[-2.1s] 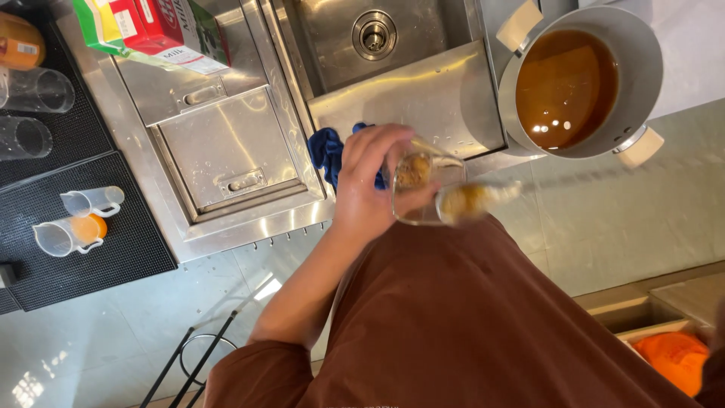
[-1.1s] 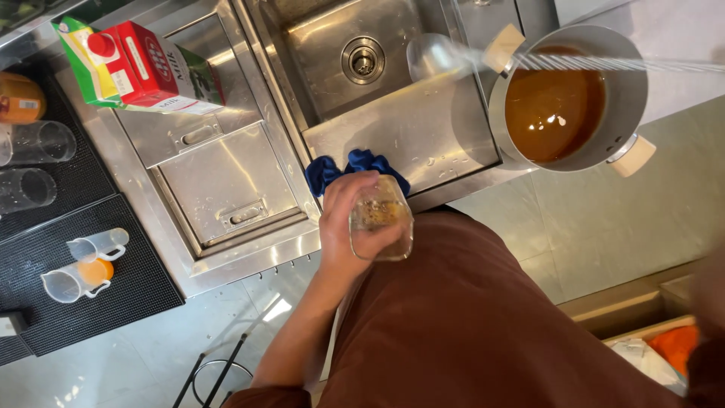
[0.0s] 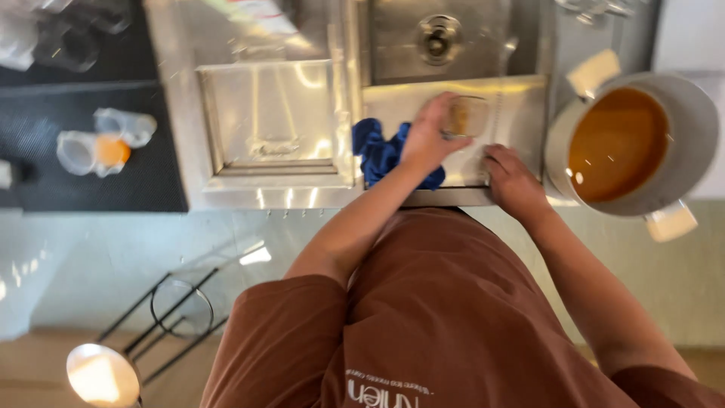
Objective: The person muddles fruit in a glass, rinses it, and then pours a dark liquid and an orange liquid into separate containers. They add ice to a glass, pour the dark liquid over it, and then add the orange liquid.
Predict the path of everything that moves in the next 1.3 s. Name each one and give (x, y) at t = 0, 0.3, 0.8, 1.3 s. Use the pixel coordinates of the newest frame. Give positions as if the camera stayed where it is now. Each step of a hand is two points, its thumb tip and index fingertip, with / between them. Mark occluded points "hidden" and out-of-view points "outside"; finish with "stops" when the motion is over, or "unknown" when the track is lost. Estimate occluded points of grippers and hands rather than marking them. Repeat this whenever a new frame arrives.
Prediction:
small clear measuring cup: (125, 127) (125, 127) (130, 127) (186, 128)
left hand: (472, 143)/(454, 92) (373, 144)/(356, 112) (129, 148)/(123, 100) (201, 146)/(161, 80)
right hand: (489, 169)/(486, 156) (495, 169)/(479, 156) (484, 178)/(475, 155) (704, 222)/(713, 226)

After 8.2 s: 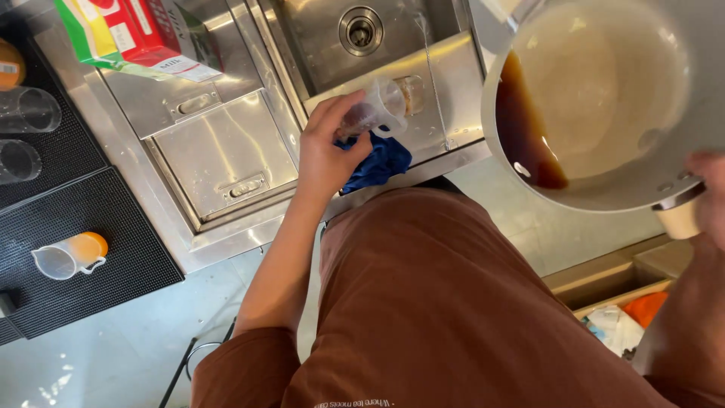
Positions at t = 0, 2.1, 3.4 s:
clear square drinking glass: (409, 96) (409, 96) (194, 275)
small clear measuring cup: (375, 109) (59, 210) (8, 235)
pot with wooden handles: (606, 96) (496, 99) hidden
left hand: (361, 135)/(363, 95) (109, 196)/(85, 207) (153, 300)/(127, 289)
right hand: (695, 162)/(687, 159) (460, 131)/(497, 84) (175, 241)/(185, 229)

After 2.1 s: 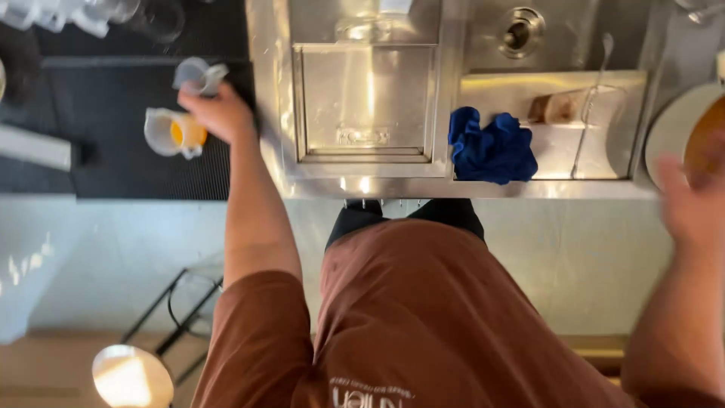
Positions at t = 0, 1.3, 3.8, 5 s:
clear square drinking glass: (575, 108) (264, 200) (294, 190) (362, 110)
small clear measuring cup: (197, 77) (146, 84) stops
left hand: (222, 88)/(197, 89) (251, 205)/(229, 183) (274, 240)/(232, 224) (323, 134)/(296, 97)
right hand: (626, 158)/(706, 124) (296, 155)/(302, 149) unknown

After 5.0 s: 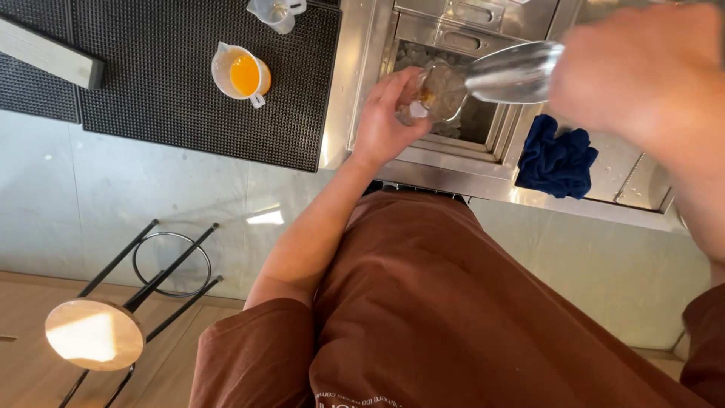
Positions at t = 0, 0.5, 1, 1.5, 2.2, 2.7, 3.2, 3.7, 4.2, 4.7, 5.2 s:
clear square drinking glass: (433, 95) (323, 139) (316, 163) (397, 116) (375, 96) (311, 159) (320, 160) (357, 142) (403, 113) (316, 137) (313, 100)
metal ice scoop: (515, 74) (439, 103) (422, 112) (494, 85) (488, 97) (416, 102) (428, 114) (465, 109) (461, 98) (448, 111) (417, 114)
left hand: (428, 118)/(417, 72) (364, 139)/(326, 111) (350, 158)/(323, 144) (386, 134)/(379, 97) (415, 120)/(395, 76) (354, 160)/(319, 126) (362, 161)/(330, 134) (379, 150)/(352, 119) (410, 136)/(390, 93) (353, 141)/(323, 110) (344, 102)/(295, 82)
right hand: (595, 92)/(604, 109) (452, 112)/(462, 117) (439, 106)/(441, 107) (528, 60)/(568, 79) (546, 98)/(549, 112) (442, 108)/(431, 104) (453, 109)/(459, 117) (490, 100)/(499, 118) (540, 103)/(547, 116) (480, 115)/(479, 114) (446, 120)/(457, 122)

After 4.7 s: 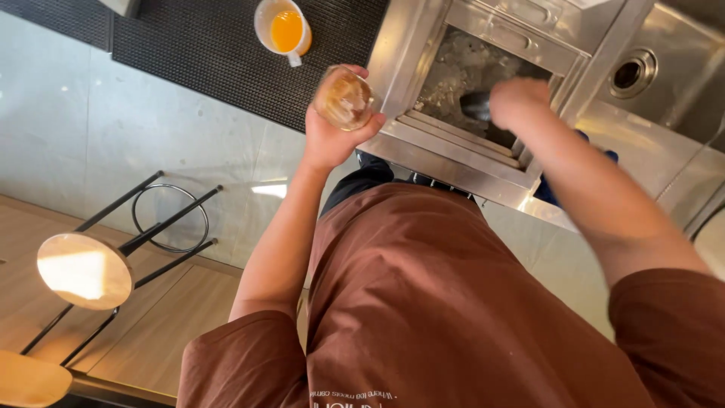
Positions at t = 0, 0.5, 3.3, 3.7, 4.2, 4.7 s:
clear square drinking glass: (346, 99) (347, 64) (321, 80) stops
larger measuring jug of orange juice: (283, 28) (283, 28) (478, 51) (410, 115) (402, 111) (452, 89)
metal ice scoop: (477, 105) (444, 105) (410, 117) stops
left hand: (381, 111)/(356, 73) (376, 73)/(332, 44) (351, 117)/(280, 49) (345, 110)/(298, 55) (285, 80)/(280, 48) outside
right hand: (508, 114)/(507, 114) (472, 116)/(481, 121) (439, 118)/(443, 7) (399, 161)/(401, 87) (391, 149)/(391, 86) (438, 136)/(466, 46)

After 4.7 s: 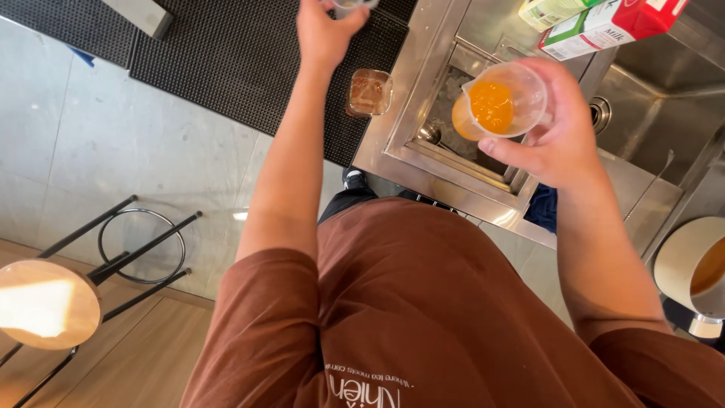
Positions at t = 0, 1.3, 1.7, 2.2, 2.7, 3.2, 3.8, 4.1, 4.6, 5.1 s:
small clear measuring cup: (351, 6) (453, 154) (458, 157) (452, 155) (367, 150) (302, 187) (421, 151) (415, 112) (411, 105) (408, 106)
larger measuring jug of orange juice: (500, 103) (578, 86) (587, 84) (580, 80) (479, 66) (382, 40) (374, 57) stops
left hand: (365, 9)/(336, 5) (452, 165)/(443, 126) (457, 173)/(448, 132) (451, 171)/(442, 131) (379, 158)/(350, 124) (331, 191)/(291, 177) (425, 177)/(402, 138) (348, 163)/(325, 126) (335, 154)/(289, 101) (334, 155)/(289, 100)
right hand: (485, 144)/(517, 66) (576, 138)/(557, 108) (588, 135)/(564, 111) (588, 133)/(558, 98) (475, 89)/(484, 38) (392, 70)/outside (410, 170)/(442, 122) (408, 124)/(416, 80) (405, 115)/(402, 71) (408, 119)/(396, 78)

